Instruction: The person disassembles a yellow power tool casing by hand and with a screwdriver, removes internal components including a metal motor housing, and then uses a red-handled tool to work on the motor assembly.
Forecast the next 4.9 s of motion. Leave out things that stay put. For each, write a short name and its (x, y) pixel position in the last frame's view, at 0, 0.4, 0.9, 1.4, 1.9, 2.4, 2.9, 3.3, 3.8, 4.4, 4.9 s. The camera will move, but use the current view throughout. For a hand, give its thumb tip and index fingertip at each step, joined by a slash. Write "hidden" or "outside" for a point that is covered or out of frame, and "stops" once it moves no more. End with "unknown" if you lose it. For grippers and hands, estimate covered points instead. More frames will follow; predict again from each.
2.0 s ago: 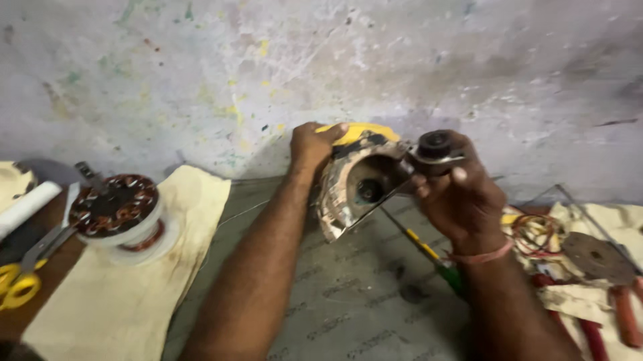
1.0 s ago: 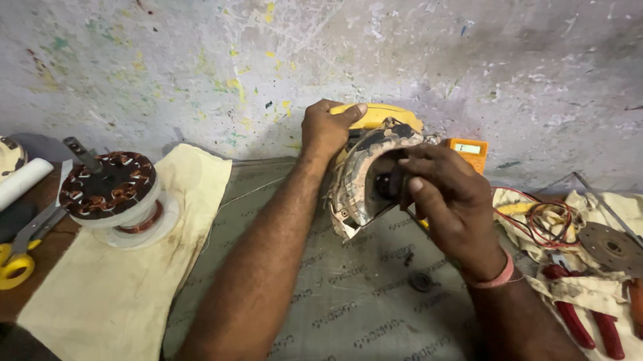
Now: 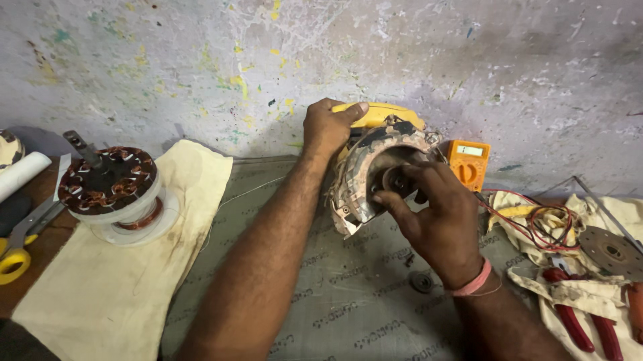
round metal gear and spindle assembly: (398, 179) (392, 179) (395, 163) (384, 155) (377, 173) (377, 178) (379, 173) (378, 171) (382, 176) (382, 178) (376, 179)
left hand: (364, 107)/(349, 113) (366, 107)/(349, 115) (361, 102)/(349, 116) (356, 103)/(343, 116) (371, 132)/(360, 121) (383, 204)/(373, 162) (387, 197)/(377, 159) (388, 195)/(383, 160) (388, 201)/(385, 163) (384, 203)/(383, 164) (381, 202)/(379, 163)
right hand: (378, 196)/(402, 168) (382, 195)/(389, 167) (383, 180)/(392, 151) (415, 172)/(420, 140) (412, 168)/(411, 157) (405, 171)/(409, 161) (408, 168)/(410, 159) (408, 169)/(409, 156) (403, 164)/(406, 159) (400, 164)/(403, 154) (395, 168)/(397, 152)

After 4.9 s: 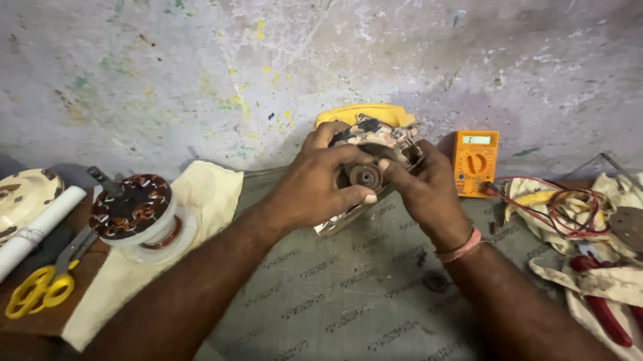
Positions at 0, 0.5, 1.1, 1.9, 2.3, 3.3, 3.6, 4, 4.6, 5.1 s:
yellow power cutter with metal guard: (368, 160) (366, 162) (369, 166) (371, 167) (367, 166) (353, 168) stops
round metal gear and spindle assembly: (366, 176) (365, 172) (367, 161) (369, 153) (367, 153) (360, 154) (363, 153) (362, 151) (354, 149) (356, 152)
small dark screw: (422, 259) (422, 259) (422, 259) (430, 247) (435, 241) (383, 147) hidden hidden hidden hidden
left hand: (372, 200)/(368, 161) (371, 194)/(365, 160) (370, 182)/(368, 150) (375, 174)/(367, 144) (373, 175)/(367, 150) (367, 176)/(363, 146) stops
right hand: (385, 164)/(387, 147) (385, 158)/(388, 147) (397, 154)/(399, 145) (431, 283)/(416, 270) (439, 259)/(430, 248) (387, 150)/(386, 135) (391, 149)/(387, 140) (394, 137)/(385, 128) (383, 150)/(365, 134) (383, 149)/(371, 137)

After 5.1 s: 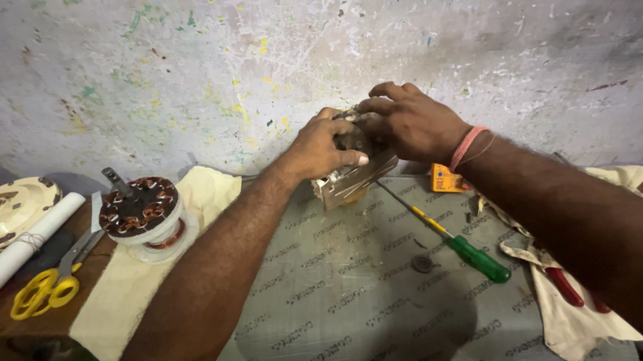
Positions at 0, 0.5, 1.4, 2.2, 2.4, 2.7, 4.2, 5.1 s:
yellow power cutter with metal guard: (353, 158) (352, 158) (352, 158) (351, 160) (351, 159) (352, 161) (352, 238) (325, 191)
round metal gear and spindle assembly: (352, 143) (354, 144) (354, 145) (355, 146) (355, 146) (354, 148) hidden (367, 197)
left hand: (366, 163)/(355, 135) (367, 168)/(354, 136) (366, 169)/(354, 135) (365, 171)/(354, 137) (365, 171)/(355, 140) (365, 175)/(354, 140) (356, 225)/(336, 201) (314, 170)/(301, 156)
right hand: (375, 138)/(365, 129) (376, 143)/(365, 132) (380, 147)/(366, 136) (380, 145)/(370, 137) (375, 147)/(364, 134) (376, 152)/(363, 137) (411, 248)/(417, 211) (404, 242)/(418, 212)

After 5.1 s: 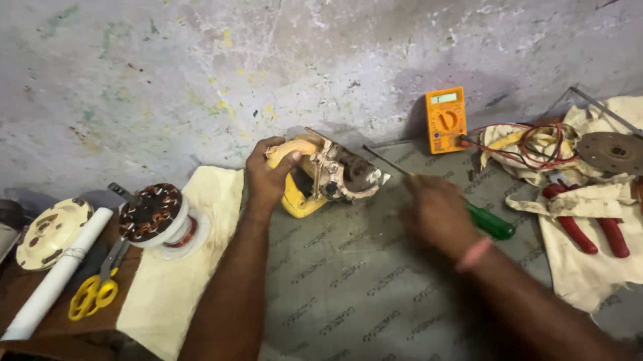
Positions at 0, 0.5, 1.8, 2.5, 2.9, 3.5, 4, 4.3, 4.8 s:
long screwdriver with red and blue handle: hidden hidden hidden (494, 265) (494, 260) (513, 242) (523, 234) stops
left hand: (297, 155)/(284, 142) (316, 179)/(295, 161) (376, 227)/(375, 223) (377, 187)/(384, 180) (373, 184)/(381, 179) (420, 206)/(427, 188) (424, 190)/(428, 190) (429, 195)/(435, 191) (426, 199)/(431, 188)
right hand: (398, 212)/(408, 180) (485, 233)/(485, 211) (598, 290)/(602, 276) (574, 328)/(571, 309) (572, 327)/(567, 306) (584, 294)/(590, 274) (582, 251)/(589, 236) (579, 258)/(586, 243) (579, 268)/(586, 255)

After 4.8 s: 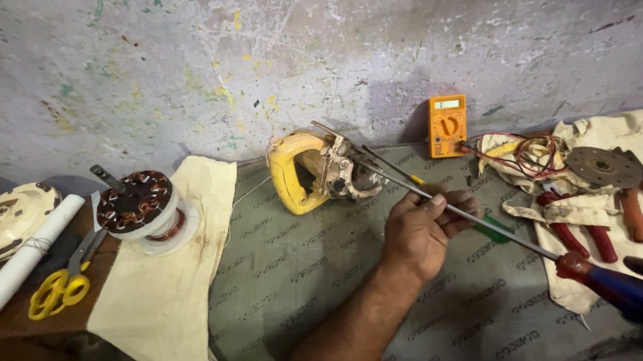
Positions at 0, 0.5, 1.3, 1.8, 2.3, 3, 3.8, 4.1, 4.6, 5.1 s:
long screwdriver with red and blue handle: (518, 240) (514, 246) (512, 249) (508, 247) (507, 237) (525, 227) (517, 240) (522, 230) (520, 230) (528, 217)
left hand: (437, 199)/(441, 188) (431, 199)/(440, 194) (441, 200)/(445, 199) (441, 202)/(447, 198) (351, 143)/(346, 141) (333, 129)/(312, 116) stops
right hand: (566, 270)/(571, 258) (565, 281)/(569, 270) (564, 287)/(566, 278) (566, 290)/(566, 284) (569, 289)/(566, 283) (577, 260)/(572, 253) (589, 264)/(586, 246) (581, 259)/(582, 239) (577, 275)/(584, 250) (585, 252)/(595, 229)

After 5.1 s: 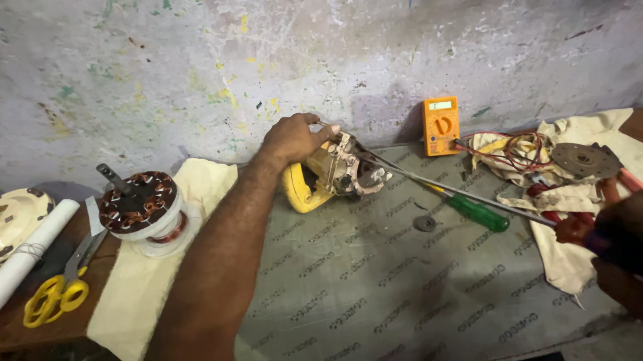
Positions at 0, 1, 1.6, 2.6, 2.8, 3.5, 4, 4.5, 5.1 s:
yellow power cutter with metal guard: (330, 166) (331, 170) (330, 173) (331, 173) (328, 173) (328, 172) (330, 171) (320, 169) (322, 156)
round metal gear and spindle assembly: hidden hidden hidden hidden hidden hidden (364, 172) (364, 172) (360, 154)
long screwdriver with red and blue handle: (518, 212) (520, 224) (523, 230) (521, 219) (510, 229) (515, 225) (510, 189) (467, 196) (496, 206)
left hand: (339, 131)/(316, 122) (339, 133)/(317, 123) (338, 134)/(316, 124) (335, 139)/(311, 131) (337, 138)/(309, 132) (327, 144)/(309, 141) (324, 141)/(307, 130) (307, 181)/(275, 169) (288, 152)/(283, 159)
right hand: (571, 242)/(579, 221) (561, 246)/(579, 224) (577, 237)/(574, 244) (586, 254)/(583, 262) (581, 245)/(575, 251) (586, 249)/(580, 251) (553, 210)/(555, 199) (407, 163)/(411, 145) (365, 167)/(353, 146)

